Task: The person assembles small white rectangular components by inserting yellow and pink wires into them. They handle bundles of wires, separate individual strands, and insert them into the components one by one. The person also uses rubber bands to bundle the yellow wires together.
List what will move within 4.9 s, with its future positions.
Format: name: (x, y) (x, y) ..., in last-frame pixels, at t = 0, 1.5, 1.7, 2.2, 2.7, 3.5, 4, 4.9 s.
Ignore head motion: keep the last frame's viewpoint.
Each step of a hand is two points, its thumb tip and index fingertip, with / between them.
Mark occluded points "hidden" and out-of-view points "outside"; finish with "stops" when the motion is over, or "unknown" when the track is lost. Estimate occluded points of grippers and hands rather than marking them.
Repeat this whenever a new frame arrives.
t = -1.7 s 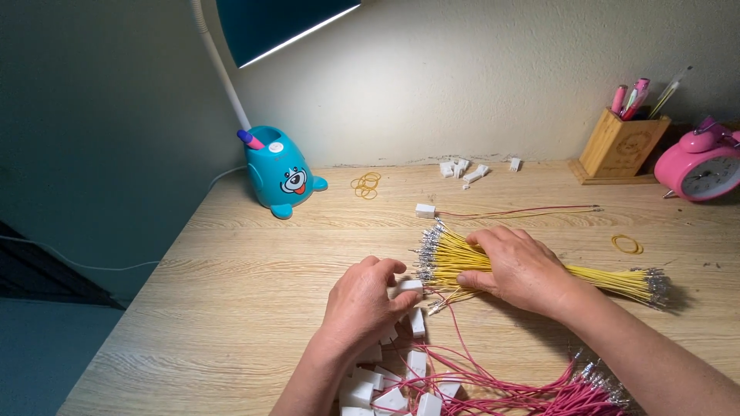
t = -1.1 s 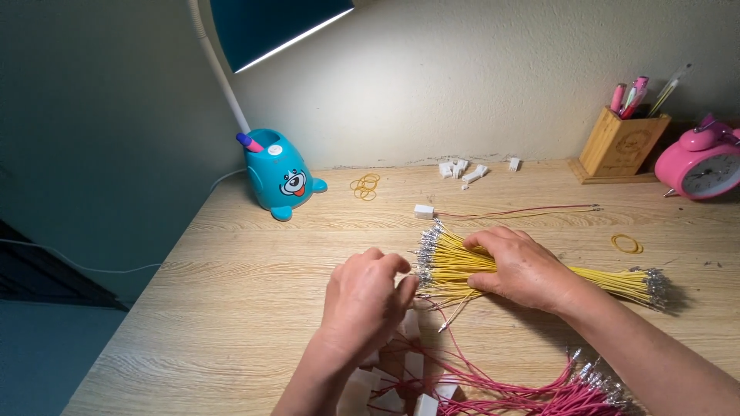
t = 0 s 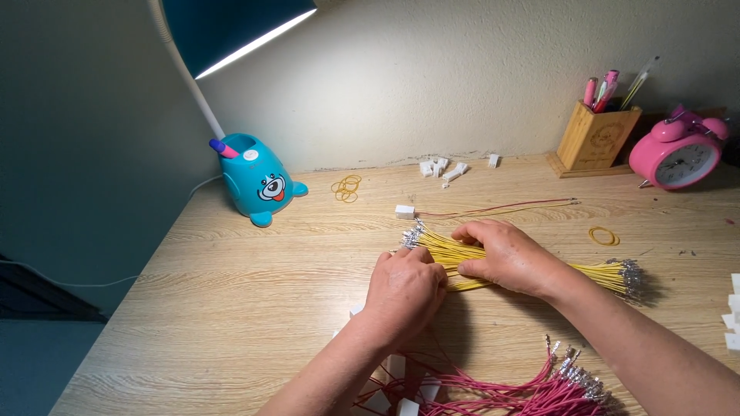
small bunch of yellow wires: hidden hidden hidden hidden hidden (516, 295) (532, 296) (529, 298)
left hand: (439, 286)/(436, 288) (436, 285)/(445, 281) (437, 285)/(447, 277) (446, 280)/(448, 274) (446, 276)/(439, 280) (447, 300)/(446, 302) (445, 303)/(446, 305) (447, 302)/(443, 307)
right hand: (459, 271)/(458, 241) (504, 272)/(489, 243) (486, 287)/(461, 257) (479, 287)/(468, 273) (479, 287)/(477, 279) (482, 288)/(492, 241) (497, 275)/(507, 267) (498, 266)/(501, 258)

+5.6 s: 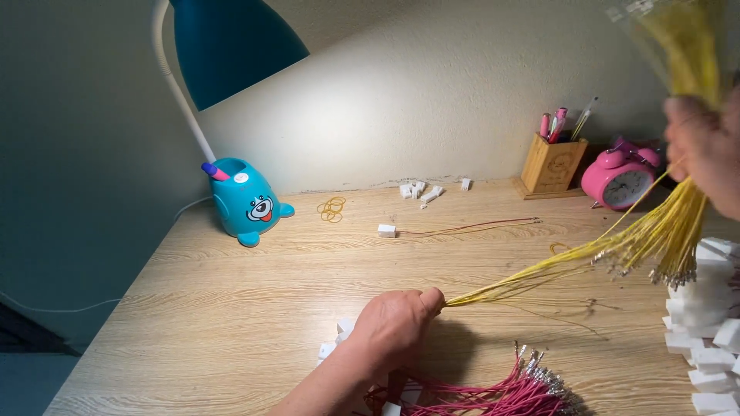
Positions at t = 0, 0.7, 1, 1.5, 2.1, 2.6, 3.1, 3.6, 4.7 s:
large bundle of yellow wires: (696, 144) (651, 155) (641, 148) (478, 243) (487, 265) (485, 272) stops
small bunch of yellow wires: (520, 278) (541, 313) (527, 324) (518, 331) (503, 320) (516, 325) (485, 315) (485, 309) (571, 294)
white connector with pink wire: hidden hidden hidden hidden hidden hidden (366, 298) (363, 278) (310, 270)
left hand: (418, 315)/(426, 312) (443, 307)/(442, 311) (422, 320)/(429, 316) (433, 322)/(433, 320) (427, 314)/(428, 315) (450, 320)/(432, 298) (382, 309)/(385, 280) (380, 285)/(380, 268) (324, 266)/(329, 260)
right hand: (668, 98)/(685, 132) (632, 131)/(629, 151) (621, 113)/(629, 167) (446, 252)/(459, 247) (448, 275)/(447, 257) (429, 314)/(438, 321) (432, 293)/(440, 315) (424, 288)/(416, 297) (512, 290)/(532, 300)

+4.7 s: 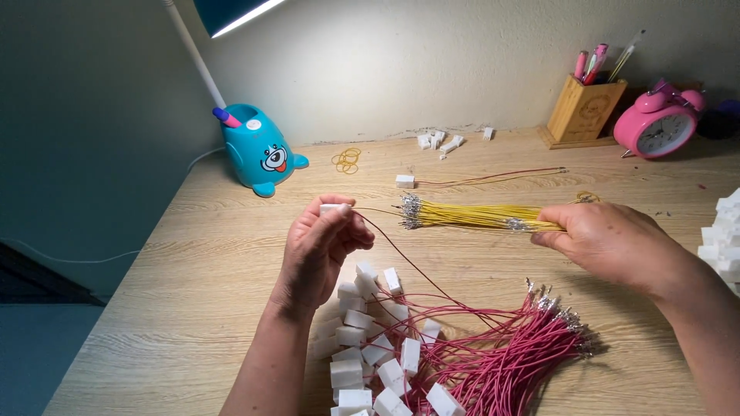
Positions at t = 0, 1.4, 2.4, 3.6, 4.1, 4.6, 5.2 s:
small bunch of yellow wires: (601, 240) (549, 289) (528, 254) (523, 264) (516, 276) (518, 296) (549, 333)
white connector with pink wire: (333, 210) (197, 253) (201, 258) (201, 258) (201, 258) (201, 258) (205, 254)
left hand: (345, 210)/(349, 204) (203, 241)/(181, 225) (422, 245)/(424, 253) (415, 251)/(412, 241) (373, 294)/(392, 289) (331, 265)/(345, 251) (318, 234)/(319, 232)
right hand: (538, 237)/(557, 247) (485, 276)/(492, 294) (459, 233)/(468, 256) (449, 245)/(451, 257) (452, 262)/(466, 283) (456, 293)/(469, 309) (485, 331)/(479, 315)

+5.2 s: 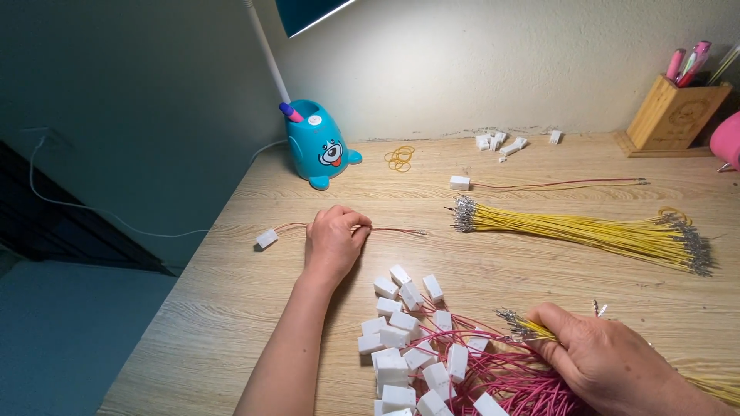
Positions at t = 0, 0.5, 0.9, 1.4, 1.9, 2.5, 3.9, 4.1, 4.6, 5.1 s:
small bunch of yellow wires: (613, 358) (592, 340) (598, 353) (606, 360) (631, 350) (638, 362) (648, 340) (645, 352) (633, 370) (636, 368)
white connector with pink wire: (410, 296) (426, 291) (411, 280) (364, 288) (383, 284) (401, 282) hidden hidden hidden hidden
white connector with pink wire: hidden hidden hidden hidden hidden hidden (429, 277) (429, 277) (418, 268) (335, 172)
left hand: (368, 228)/(370, 226) (424, 294)/(450, 300) (386, 282)/(402, 289) (365, 292)/(369, 300) (393, 294)/(403, 287) (408, 293)/(424, 281) (385, 284)/(390, 296) (413, 280)/(393, 286) (420, 274)/(423, 270) (328, 179)/(331, 165)
right hand: (537, 345)/(532, 328) (500, 314)/(506, 319) (521, 332)/(516, 316) (544, 345)/(530, 318) (571, 336)/(553, 312) (550, 349)/(572, 364) (571, 320)/(555, 312) (564, 342)/(565, 346) (548, 363)/(528, 342) (537, 368)/(532, 334)

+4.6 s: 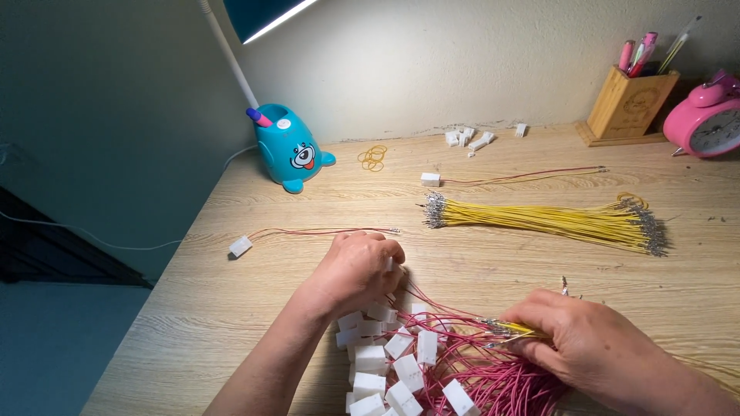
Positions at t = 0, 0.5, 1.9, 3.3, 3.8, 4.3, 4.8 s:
small bunch of yellow wires: (595, 349) (598, 347) (542, 257) (539, 261) (538, 260) (555, 244) (546, 246)
white connector with pink wire: (390, 265) (297, 174) (443, 242) (442, 249) (443, 244) (436, 232) (442, 229)
left hand: (393, 271)/(396, 266) (293, 181)/(297, 167) (438, 240)/(445, 233) (445, 231)/(447, 240) (444, 231)/(448, 236) (431, 234)/(436, 220) (434, 230)/(441, 222)
right hand: (518, 348)/(499, 329) (508, 354)/(503, 321) (476, 237)/(485, 254) (464, 241)/(469, 253) (466, 235)/(471, 248) (486, 218)/(488, 233) (481, 220)/(478, 234)

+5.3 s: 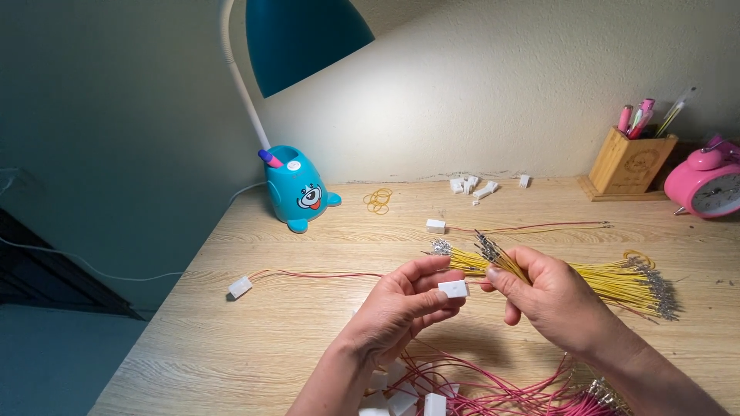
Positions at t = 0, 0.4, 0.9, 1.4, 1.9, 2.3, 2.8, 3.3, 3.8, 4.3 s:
small bunch of yellow wires: (555, 306) (553, 309) (573, 306) (568, 310) (569, 315) (564, 321) (563, 317) (557, 320) stops
left hand: (450, 296)/(451, 264) (454, 297)/(459, 274) (450, 292)/(451, 275) (449, 294)/(451, 273) (451, 300)/(450, 275) (460, 307)/(459, 281) (459, 305)/(459, 279) (458, 306)/(457, 284) stops
right hand: (490, 271)/(482, 284) (486, 276)/(483, 284) (497, 279)/(499, 295) (496, 285)/(507, 312) (492, 290)/(519, 310) (484, 296)/(504, 310) (482, 292)/(490, 303) (482, 289)/(492, 311) stops

